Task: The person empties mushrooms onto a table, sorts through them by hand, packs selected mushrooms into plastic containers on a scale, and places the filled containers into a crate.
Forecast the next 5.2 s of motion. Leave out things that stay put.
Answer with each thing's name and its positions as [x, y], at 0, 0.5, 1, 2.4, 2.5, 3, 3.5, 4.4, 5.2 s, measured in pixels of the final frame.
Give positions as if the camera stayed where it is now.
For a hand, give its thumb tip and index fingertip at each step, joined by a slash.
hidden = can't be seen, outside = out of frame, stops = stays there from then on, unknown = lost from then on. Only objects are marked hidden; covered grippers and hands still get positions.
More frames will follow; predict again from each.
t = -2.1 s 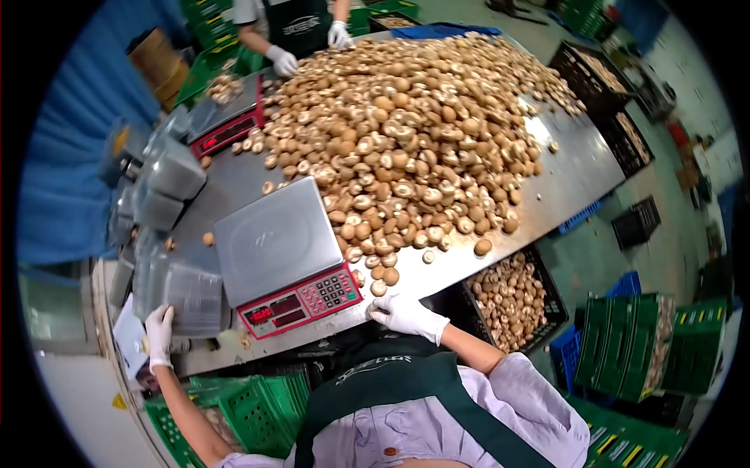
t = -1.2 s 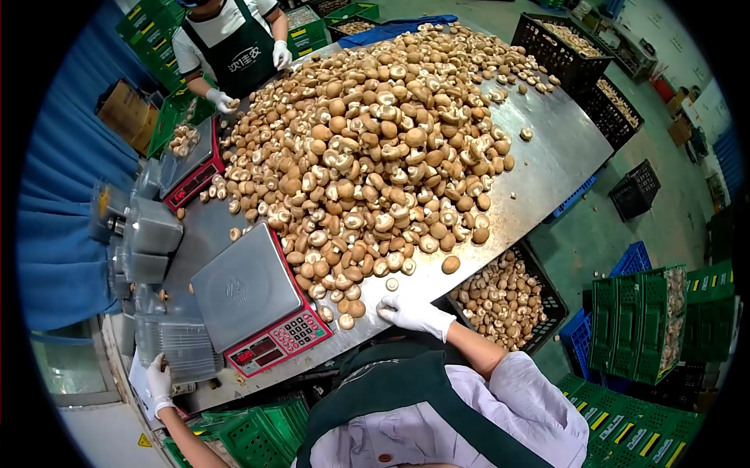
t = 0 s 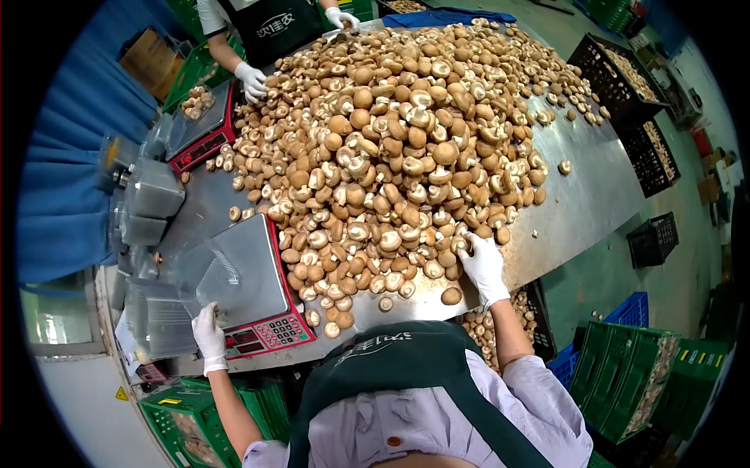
handful of brown mushrooms: hidden hidden hidden [366, 302] [357, 296] [383, 306] [341, 288] [359, 280] [372, 292]
brown mushroom: [462, 246] [503, 232] [502, 244] hidden hidden hidden hidden hidden hidden
left hand: [208, 317]/[210, 306] [402, 288]/[401, 274] [436, 279]/[435, 272] [369, 294]/[375, 280] [364, 287]/[366, 268] [391, 314]/[389, 290] [356, 296]/[345, 274] [354, 271]/[367, 261] [354, 274]/[386, 252]
right hand: [460, 248]/[468, 235] [514, 234]/[498, 224] [513, 233]/[494, 228] [439, 294]/[433, 287] [443, 273]/[440, 261] [428, 290]/[423, 283] [422, 261]/[420, 246] [413, 259]/[412, 237] [414, 252]/[411, 264]

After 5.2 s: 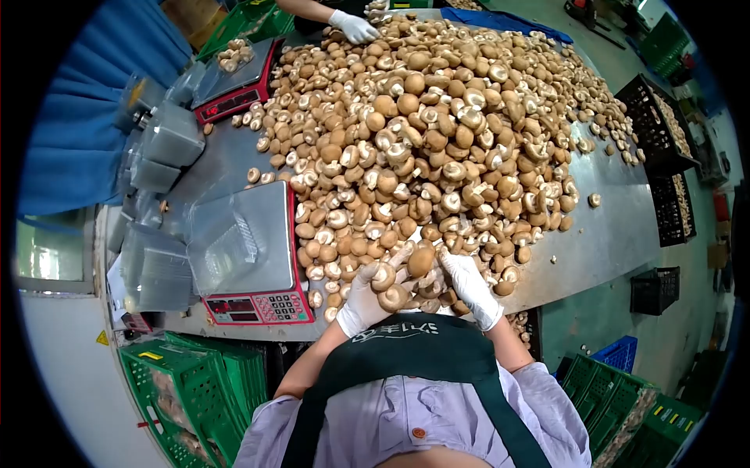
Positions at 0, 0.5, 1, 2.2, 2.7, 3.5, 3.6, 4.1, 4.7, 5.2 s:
handful of brown mushrooms: [388, 288] [383, 284] [394, 295] [413, 294] [415, 293] [224, 256] stops
handful of brown mushrooms: hidden hidden hidden hidden hidden hidden hidden hidden [440, 256] [423, 289]
left hand: [375, 266]/[410, 248] [362, 251]/[408, 252] [388, 279]/[408, 269] [394, 264]/[434, 274] [403, 272]/[427, 273] [222, 255]/[213, 241] [225, 252]/[215, 238] [438, 231]/[442, 206] [433, 253]/[452, 239] [422, 255]/[453, 272]
right hand: [439, 255]/[432, 266] [436, 266]/[438, 257] [518, 243]/[526, 230] [519, 254]/[527, 244] [462, 278]/[458, 263] [530, 210]/[531, 202] [520, 200]/[527, 183] [565, 216]/[553, 205] [535, 208]/[539, 195] [463, 271]/[458, 263]

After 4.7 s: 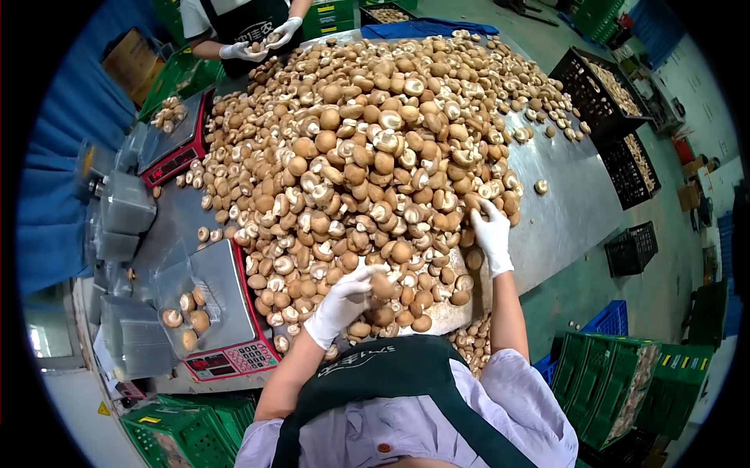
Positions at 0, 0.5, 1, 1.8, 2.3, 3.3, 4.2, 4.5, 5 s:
handful of brown mushrooms: [377, 287] [372, 319] [366, 316] [364, 317] [370, 319] stops
brown mushroom: hidden hidden hidden hidden hidden hidden [480, 241] [477, 248] [392, 298]
left hand: [369, 285]/[387, 268] [362, 288]/[400, 296] [350, 290]/[371, 298] [347, 289]/[372, 298] [358, 289]/[382, 298] [357, 297]/[382, 296] [360, 297]/[387, 298] [364, 299]/[395, 296] [368, 301]/[389, 292]
right hand: [474, 213]/[476, 200] [402, 297]/[397, 290] [442, 248]/[447, 228] [404, 249]/[413, 230] [513, 266]/[489, 254] [486, 231]/[492, 217] [477, 249]/[487, 227] [485, 255]/[480, 236] [399, 311]/[393, 274]

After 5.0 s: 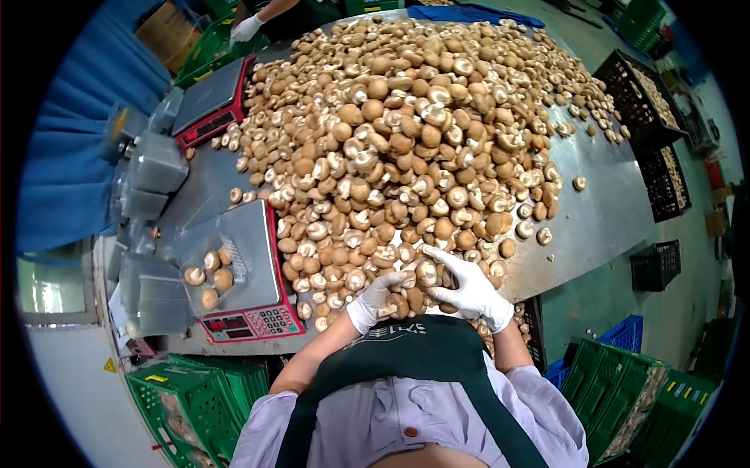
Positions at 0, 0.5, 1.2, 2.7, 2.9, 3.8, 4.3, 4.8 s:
handful of brown mushrooms: [401, 296] [339, 269] [214, 264] hidden hidden hidden hidden hidden
handful of brown mushrooms: hidden hidden hidden [353, 247] [330, 258] [362, 282] [365, 286] [373, 284]
brown mushroom: hidden hidden hidden hidden hidden [466, 219] [467, 218] [579, 270]
left hand: [401, 274]/[422, 268] [325, 258]/[333, 228] [224, 260]/[203, 244] [360, 254]/[357, 233] [311, 248]/[326, 235] [349, 248]/[372, 247] [355, 250]/[375, 268] [364, 248]/[380, 266]
right hand: [433, 286]/[431, 248] [461, 263]/[457, 246] [485, 216]/[498, 195] [425, 250]/[430, 232] [441, 263]/[441, 252] [456, 223]/[460, 209] [482, 211]/[460, 205] [589, 265]/[582, 260]

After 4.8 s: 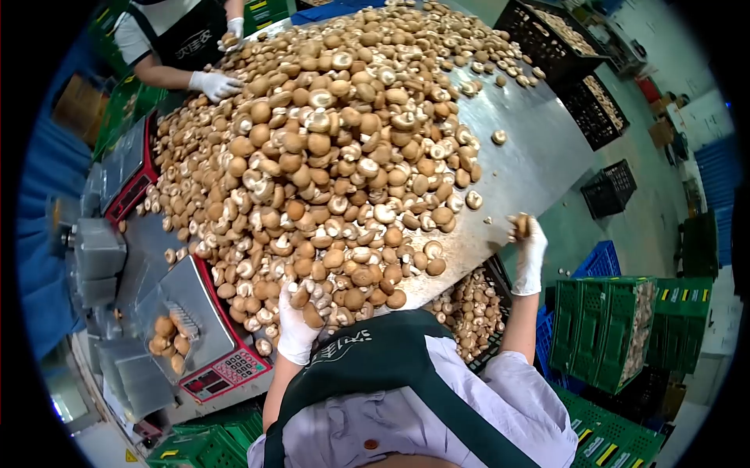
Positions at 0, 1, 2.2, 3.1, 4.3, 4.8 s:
handful of brown mushrooms: [307, 307] [301, 310] [326, 295] [321, 299] [316, 283] [314, 287]
left hand: [288, 274]/[307, 288] [274, 280]/[298, 285] [297, 270]/[326, 259] [304, 272]/[322, 267] [288, 268]/[318, 249] [284, 273]/[305, 249]
right hand: [528, 217]/[520, 214] [399, 147]/[418, 121] [346, 209]/[340, 182] [321, 99]/[341, 74] [320, 269]/[310, 237] [320, 265]/[312, 232]

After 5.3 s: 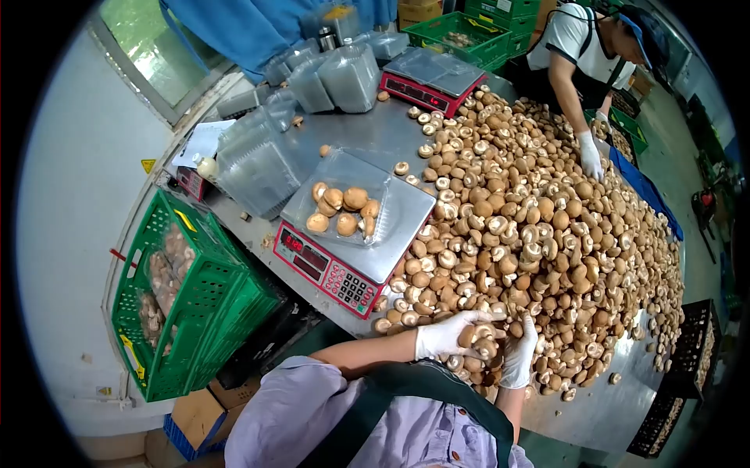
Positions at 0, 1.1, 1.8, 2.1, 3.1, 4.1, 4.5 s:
clear plastic clamshell container: [345, 202] [345, 202] [345, 202] [345, 202] [344, 209] [360, 267] [350, 269]
left hand: [490, 316]/[506, 318] [419, 269]/[424, 254] [448, 299]/[446, 280] [456, 305]/[450, 283] [301, 178]/[309, 166] [297, 235]/[303, 224] [268, 250]/[271, 222]
right hand: [526, 314]/[519, 309] [530, 332]/[528, 327] [519, 329]/[523, 322] [492, 313]/[505, 301] [416, 258]/[425, 242] [386, 243]/[374, 231] [373, 263]/[364, 245]

